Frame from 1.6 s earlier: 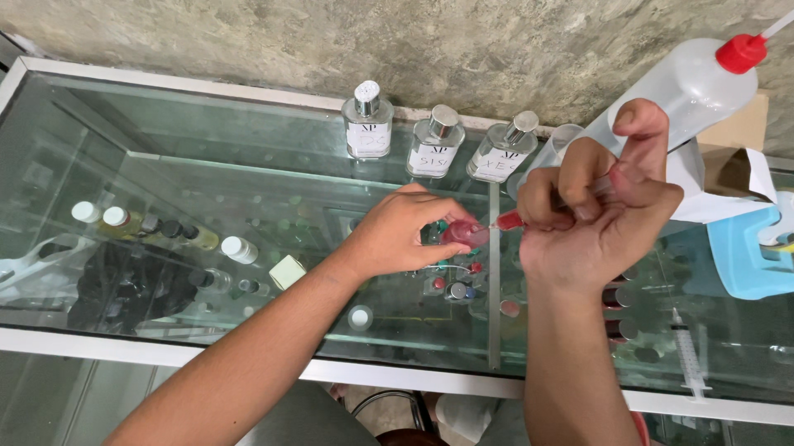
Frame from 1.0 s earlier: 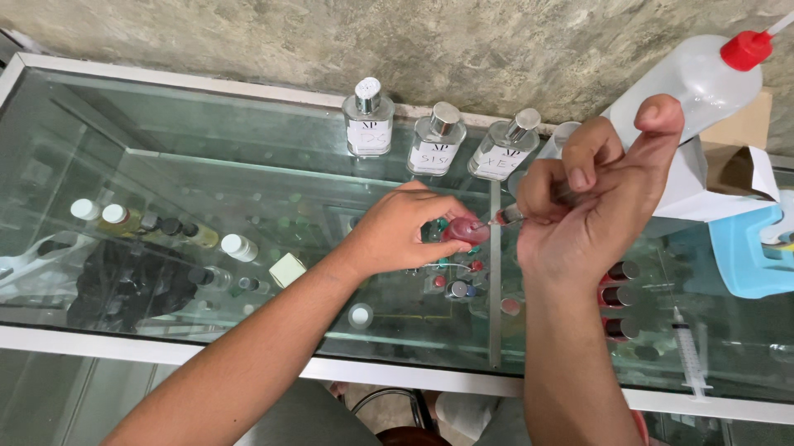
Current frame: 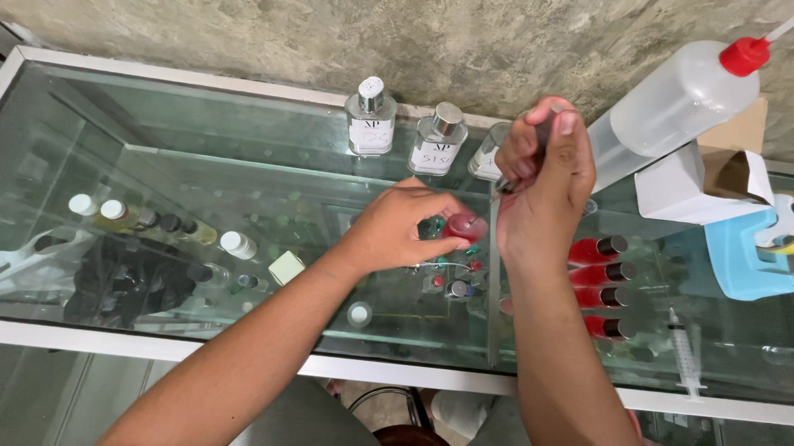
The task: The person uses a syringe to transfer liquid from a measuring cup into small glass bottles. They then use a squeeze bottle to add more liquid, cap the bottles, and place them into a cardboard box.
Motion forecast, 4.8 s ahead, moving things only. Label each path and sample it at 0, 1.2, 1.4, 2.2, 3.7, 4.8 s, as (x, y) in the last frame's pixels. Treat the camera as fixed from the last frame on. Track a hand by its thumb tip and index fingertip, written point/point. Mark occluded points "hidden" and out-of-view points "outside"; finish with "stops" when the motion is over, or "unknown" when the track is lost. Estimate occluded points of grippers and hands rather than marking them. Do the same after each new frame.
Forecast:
red-stained syringe with needle: (528, 155) (537, 161) (537, 171) (559, 183) (618, 201) (588, 210)
right hand: (575, 114)/(531, 117) (564, 129)/(554, 114) (585, 131)/(551, 129) (625, 140)/(587, 151) (743, 195)/(629, 181) (657, 181)/(660, 154)

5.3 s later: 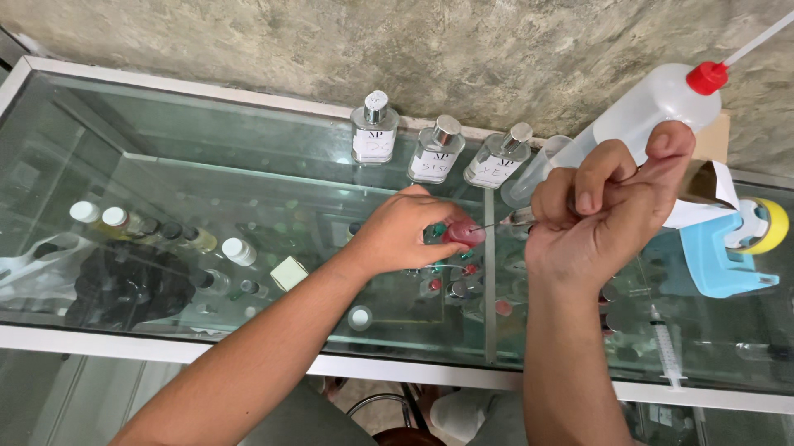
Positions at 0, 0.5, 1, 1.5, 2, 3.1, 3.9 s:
small red glass bottle: (463, 234) (464, 233) (464, 236) (471, 233) (475, 232) (463, 279) (476, 270)
red-stained syringe with needle: (564, 212) (626, 255) outside (650, 347) (637, 353) (637, 353) hidden
squeeze bottle with red cap: (633, 128) (633, 128) (633, 128) (633, 128) (633, 128) outside (762, 375)
left hand: (463, 246)/(466, 231) (464, 247)/(463, 229) (465, 250)/(467, 231) (472, 250)/(480, 226) (471, 249)/(479, 224) (470, 294)/(468, 266) (482, 281)/(485, 256)
right hand: (616, 179)/(644, 161) (718, 294)/(722, 253) outside (639, 368)/(629, 362) (726, 259)/(757, 238) outside (699, 391)/(769, 288)

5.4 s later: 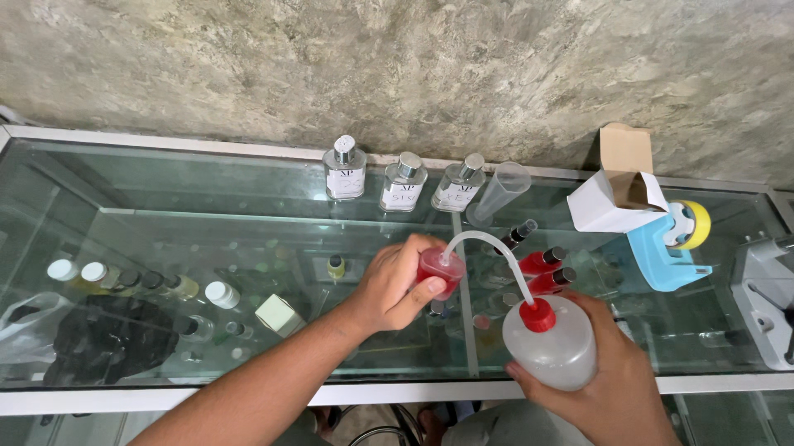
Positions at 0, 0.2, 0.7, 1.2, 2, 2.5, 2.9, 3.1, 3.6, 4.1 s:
squeeze bottle with red cap: (551, 343) (553, 342) (550, 341) (551, 339) (554, 327) stops
right hand: (512, 375)/(561, 294) (512, 379)/(566, 298) (509, 383)/(568, 300) (510, 376)/(570, 297) (512, 364)/(572, 286) (514, 360)/(573, 283) (515, 361)/(574, 286) (514, 363)/(576, 286) stops

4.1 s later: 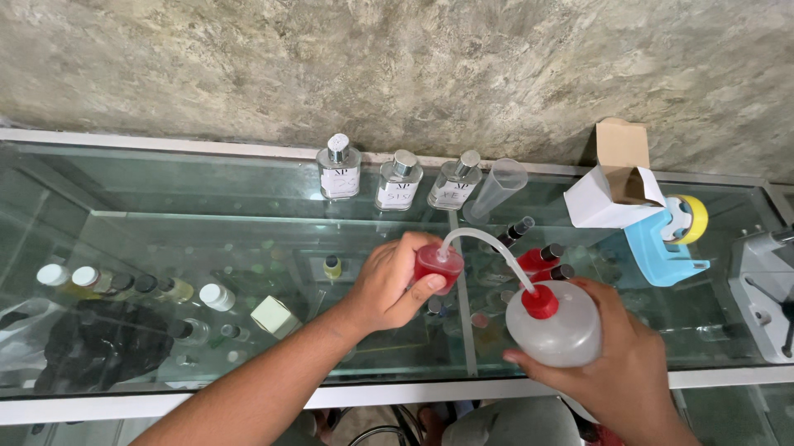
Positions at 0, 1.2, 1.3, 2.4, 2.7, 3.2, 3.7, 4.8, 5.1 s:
small red glass bottle: (438, 268) (440, 269) (440, 269) (456, 288) (446, 280) (418, 243) (428, 246) stops
squeeze bottle with red cap: (553, 325) (554, 330) (554, 330) (566, 371) (580, 382) (637, 303) (619, 277) (573, 158) (570, 161)
left hand: (439, 277)/(440, 250) (440, 280)/(439, 250) (441, 281)/(439, 250) (458, 298)/(462, 266) (447, 289)/(452, 263) (422, 250)/(420, 226) (436, 258)/(432, 229) (443, 265)/(444, 238) (438, 262)/(438, 232)
right hand: (512, 366)/(576, 285) (510, 370)/(572, 288) (510, 370)/(571, 289) (522, 385)/(577, 318) (539, 387)/(600, 321) (619, 302)/(661, 231) (574, 259)/(628, 202) (551, 134)/(614, 111) (548, 139)/(611, 111)

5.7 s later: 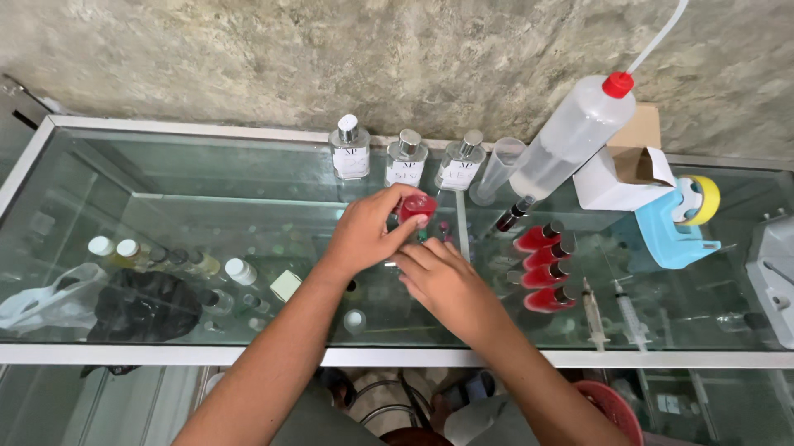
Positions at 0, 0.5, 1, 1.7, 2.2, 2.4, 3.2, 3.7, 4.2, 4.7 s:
small red glass bottle: (416, 211) (417, 208) (425, 212) (421, 211) (418, 214) (421, 214) (425, 242) (414, 211) (419, 210) (438, 228)
silver spray pump with dip tube: hidden (464, 181) (464, 181) (436, 186) (430, 195) (426, 197) (439, 205) (431, 189) (428, 193) (448, 220)
silver bottle cap: (438, 281) (438, 281) (438, 281) (438, 281) (438, 281) (438, 281) (438, 281) (438, 281) (438, 281) (486, 267)
left hand: (421, 224)/(422, 197) (422, 217)/(419, 193) (428, 223)/(428, 198) (425, 223)/(423, 200) (430, 223)/(424, 204) (428, 222)/(424, 205) (427, 220)/(447, 224) (431, 220)/(422, 193) (429, 216)/(421, 191) (442, 238)/(439, 216)
right hand: (404, 278)/(396, 267) (453, 194)/(465, 169) (461, 188)/(458, 174) (436, 196)/(431, 168) (426, 204)/(428, 183) (431, 197)/(423, 184) (447, 208)/(414, 198) (435, 190)/(416, 186) (441, 244)/(443, 214) (487, 275)/(490, 258)

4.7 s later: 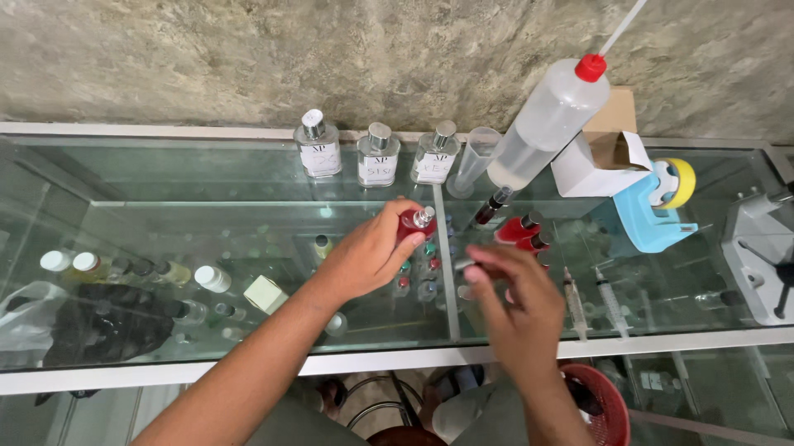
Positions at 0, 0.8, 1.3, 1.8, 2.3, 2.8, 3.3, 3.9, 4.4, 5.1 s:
small red glass bottle: (416, 225) (463, 277) (477, 275) (585, 177) (527, 203) (521, 207) stops
silver bottle cap: (464, 265) (486, 272) (512, 275) (615, 164) (539, 193) (533, 197) stops
white cardboard box: (599, 159) (599, 159) (599, 159) (599, 159) (599, 159) (599, 159) (610, 161) (622, 219) (422, 259) (435, 254)
left hand: (419, 236)/(415, 213) (475, 299)/(470, 268) (503, 306)/(472, 251) (454, 283)/(439, 275) (450, 280)/(437, 277) (446, 279)/(434, 281) (439, 276)/(429, 283) (427, 270)/(427, 280) (431, 321)/(414, 240) (434, 268)/(420, 268)
right hand: (465, 274)/(468, 255) (490, 286)/(495, 266) (524, 295)/(535, 261) (608, 184)/(621, 161) (543, 213)/(539, 188) (578, 212)/(572, 177) (621, 182)/(623, 176) (643, 274)/(631, 253) (444, 301)/(424, 283) (524, 308)/(550, 277)

